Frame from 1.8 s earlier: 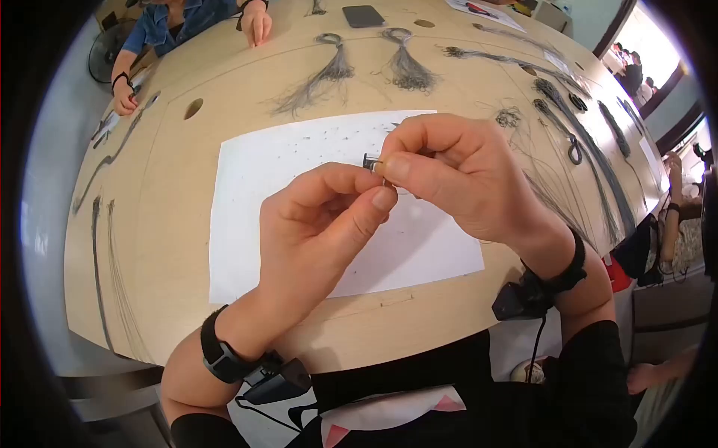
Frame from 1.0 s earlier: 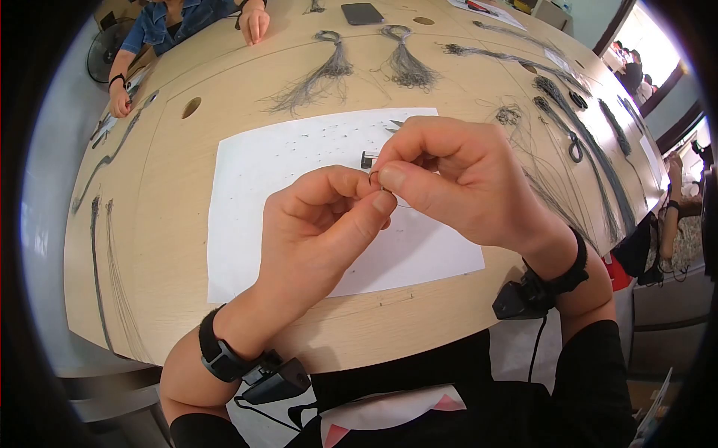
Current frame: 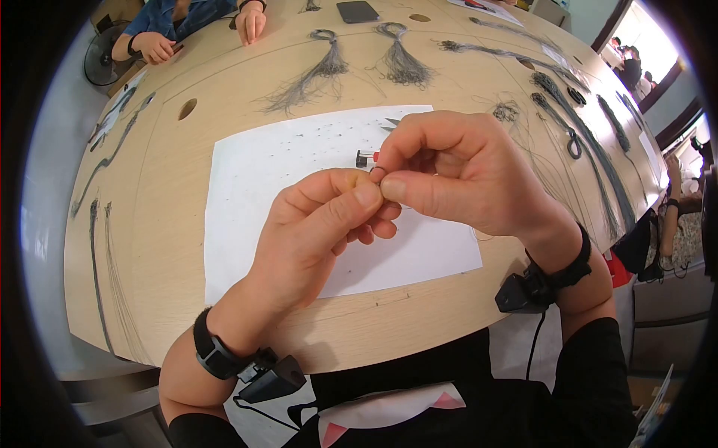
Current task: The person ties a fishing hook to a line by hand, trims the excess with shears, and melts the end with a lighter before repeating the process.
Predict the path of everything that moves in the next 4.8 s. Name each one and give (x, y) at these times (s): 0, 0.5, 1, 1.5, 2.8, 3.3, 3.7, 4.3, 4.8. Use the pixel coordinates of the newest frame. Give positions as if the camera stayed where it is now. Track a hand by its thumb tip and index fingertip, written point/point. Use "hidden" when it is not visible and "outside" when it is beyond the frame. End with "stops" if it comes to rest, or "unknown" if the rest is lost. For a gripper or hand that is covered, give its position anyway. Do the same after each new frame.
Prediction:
left hand: (361, 184)/(378, 193) (355, 186)/(383, 198) (367, 194)/(360, 172) (364, 189)/(359, 180) (363, 179)/(373, 181) (381, 194)/(389, 202) (374, 200)/(381, 202) (378, 209)/(381, 207) (368, 194)/(381, 196)
right hand: (398, 186)/(385, 176) (398, 188)/(383, 178) (389, 176)/(382, 171) (384, 169)/(386, 179) (392, 172)/(385, 163) (403, 188)/(408, 180) (398, 188)/(406, 180) (404, 196)/(405, 193) (399, 186)/(405, 184)

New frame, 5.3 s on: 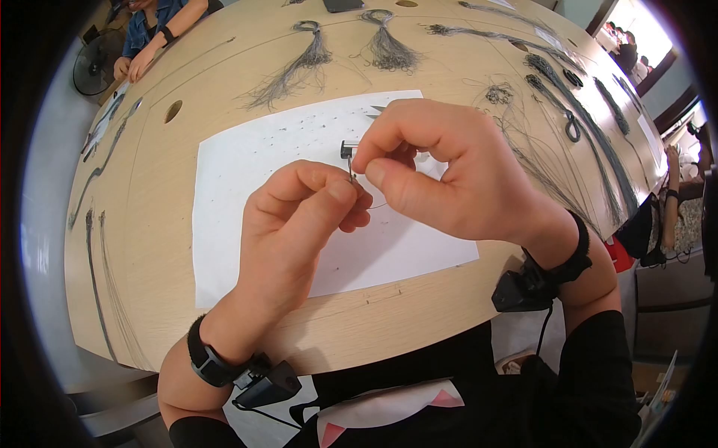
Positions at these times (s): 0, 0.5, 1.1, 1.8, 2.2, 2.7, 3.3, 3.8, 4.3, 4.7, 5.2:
fishing hook with gray line: (351, 171) (362, 177) (358, 173) (247, 101) hidden hidden (101, 215) (103, 213) hidden hidden hidden
left hand: (339, 184)/(352, 190) (364, 207)/(365, 199) (356, 195)/(364, 182) (234, 116)/(264, 105) unknown
right hand: (383, 172)/(374, 170) (371, 165)/(371, 172) (366, 161)/(363, 170) (357, 177)/(350, 157) (406, 80)/(399, 75) (400, 96)/(393, 97) (398, 116)/(395, 113) (397, 122)/(393, 115) (402, 103)/(402, 97) (502, 36)/(495, 28) (513, 101)/(509, 93)

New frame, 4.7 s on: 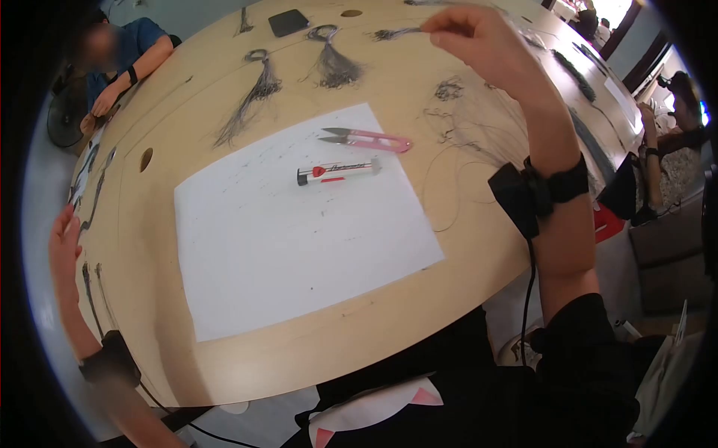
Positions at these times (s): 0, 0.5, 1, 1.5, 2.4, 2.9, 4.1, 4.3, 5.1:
fishing hook with gray line: hidden hidden hidden hidden (433, 110) (430, 128) (253, 198) (265, 196) (287, 209)
left hand: (76, 221)/(73, 210) (265, 205)/(269, 162) (266, 205)/(270, 186) (287, 221)/(289, 207) (294, 223)/(293, 210) (293, 225)/(292, 211) (243, 211)/(254, 209) (260, 211)/(265, 208) (279, 219)/(282, 221)
right hand: (431, 34)/(424, 27) (457, 95)/(452, 88) (451, 124)/(447, 124) (444, 125)/(447, 123) (436, 109)/(444, 111) (450, 131)/(456, 130) (273, 185)/(261, 178) (284, 197)/(277, 189) (305, 212)/(309, 206)

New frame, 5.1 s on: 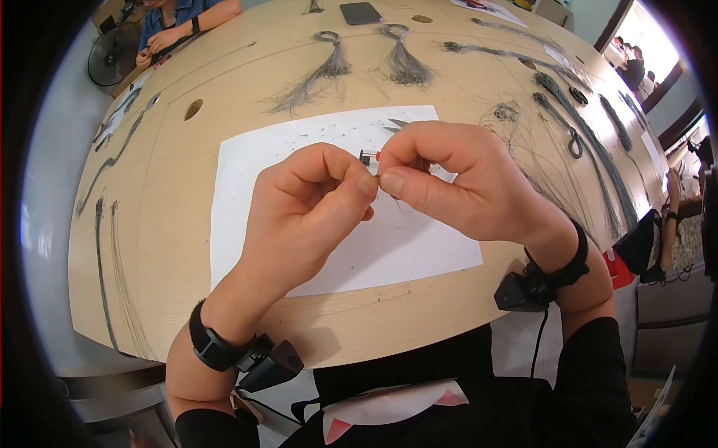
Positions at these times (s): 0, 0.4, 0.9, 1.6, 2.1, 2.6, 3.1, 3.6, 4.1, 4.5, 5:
fishing hook with gray line: (376, 177) (378, 177) (376, 176) (379, 177) (380, 179) (371, 161) (371, 159) (381, 165) (303, 114) (154, 99) (365, 148)
pink thread shears: (397, 125) (397, 125) (397, 125) (397, 125) (397, 125) (397, 125) (397, 125) (397, 125) (397, 125) (397, 125) (417, 130)
left hand: (367, 184)/(367, 187) (364, 174)/(367, 188) (365, 171)/(368, 184) (364, 175)/(371, 186) (371, 179)/(375, 188) (380, 182)/(389, 185) (358, 168)/(374, 179) (386, 183)/(392, 184) (304, 129)/(323, 125) (147, 107)/(153, 98) (359, 161)/(360, 166)
right hand: (395, 183)/(395, 180) (395, 171)/(398, 167) (399, 182)/(396, 174) (401, 179)/(397, 174) (399, 181)/(396, 177) (398, 163)/(398, 162) (399, 156)/(402, 158) (397, 169)/(400, 164) (385, 175)/(383, 165) (486, 354)/(474, 351) (428, 142)/(427, 128)

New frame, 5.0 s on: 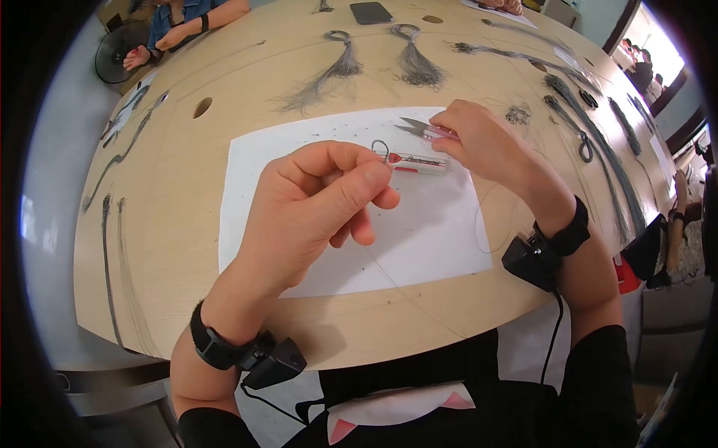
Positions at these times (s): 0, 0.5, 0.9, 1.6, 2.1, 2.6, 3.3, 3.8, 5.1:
fishing hook with gray line: (381, 151) (359, 132) (359, 134) (370, 148) (365, 148) (388, 167) (388, 167) (400, 192) (353, 145)
pink thread shears: (432, 132) (424, 105) (403, 147) (408, 155) (408, 157) (431, 157) (434, 159) (422, 183) (410, 159)
left hand: (376, 164)/(376, 170) (349, 149)/(365, 154) (348, 148)/(368, 148) (367, 165)/(374, 171) (366, 164)/(374, 160) (389, 186)/(390, 183) (385, 181)/(392, 179) (388, 196)/(396, 188) (345, 157)/(364, 141)
right hand: (442, 144)/(441, 131) (430, 124)/(427, 116) (397, 177)/(401, 141) (392, 195)/(400, 152) (391, 190)/(398, 155) (414, 178)/(409, 146) (423, 181)/(416, 139) (408, 201)/(404, 166) (398, 190)/(401, 155)

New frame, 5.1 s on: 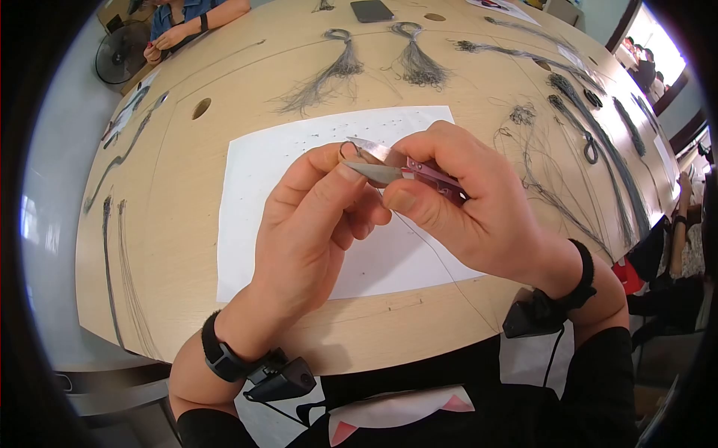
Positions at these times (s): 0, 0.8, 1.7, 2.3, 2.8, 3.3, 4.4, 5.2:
pink thread shears: (408, 171) (408, 166) (400, 161) (396, 160) (393, 163) (403, 161) (396, 167) (396, 166)
left hand: (341, 164)/(362, 146) (334, 158)/(353, 154) (344, 161)/(360, 154) (344, 162)/(359, 158) (346, 161)/(354, 158) (350, 163)/(356, 160) (349, 168)/(356, 158) (343, 164)/(350, 154)
right hand: (397, 199)/(401, 161) (392, 193)/(403, 158) (396, 184)/(406, 154) (396, 187)/(409, 158) (394, 186)/(406, 167) (395, 184)/(414, 176) (400, 186)/(403, 181) (397, 181)/(403, 184)

